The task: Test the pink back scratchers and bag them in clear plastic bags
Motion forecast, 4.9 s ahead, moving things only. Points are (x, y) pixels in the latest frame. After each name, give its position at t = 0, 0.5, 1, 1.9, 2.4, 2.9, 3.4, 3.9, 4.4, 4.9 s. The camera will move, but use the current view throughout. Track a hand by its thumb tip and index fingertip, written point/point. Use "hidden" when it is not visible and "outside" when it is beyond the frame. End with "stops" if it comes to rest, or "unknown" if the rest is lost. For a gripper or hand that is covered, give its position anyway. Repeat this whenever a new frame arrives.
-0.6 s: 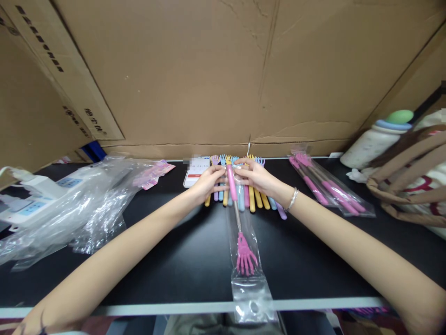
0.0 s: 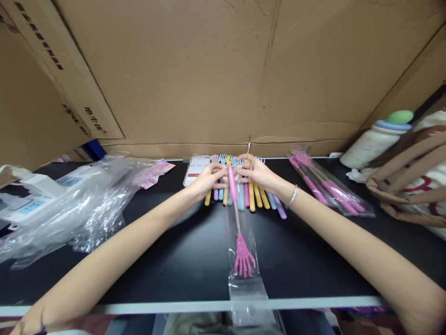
pink back scratcher in clear plastic bag: (238, 227) (231, 227) (231, 229) (228, 219) (227, 215) (220, 169) (215, 170) (219, 181) (230, 182) (280, 176)
left hand: (229, 169)/(224, 170) (229, 166)/(227, 171) (232, 170)/(225, 172) (224, 161)/(222, 162) (239, 171)/(237, 173) (234, 171)/(236, 163) (223, 166)/(229, 167) (225, 176)/(233, 180) (226, 174)/(237, 174) (220, 215)/(218, 219)
right hand: (234, 170)/(236, 161) (232, 171)/(235, 164) (232, 174)/(234, 166) (230, 164)/(227, 172) (238, 159)/(239, 160) (259, 138)/(258, 136) (260, 175)/(259, 177) (267, 182)/(252, 203) (246, 208)/(238, 196) (291, 200)/(284, 192)

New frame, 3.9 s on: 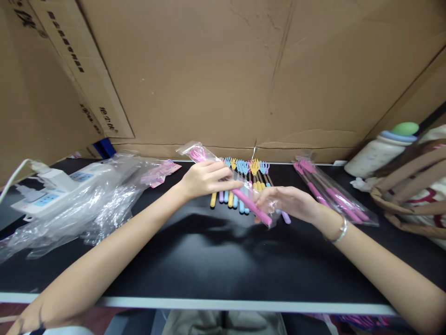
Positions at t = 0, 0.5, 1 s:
pink back scratcher in clear plastic bag: (227, 183) (237, 185) (285, 182)
left hand: (233, 179)/(240, 184) (234, 177)/(245, 177) (226, 217)/(224, 220)
right hand: (275, 187)/(259, 206) (254, 211)/(246, 199) (296, 205)/(289, 197)

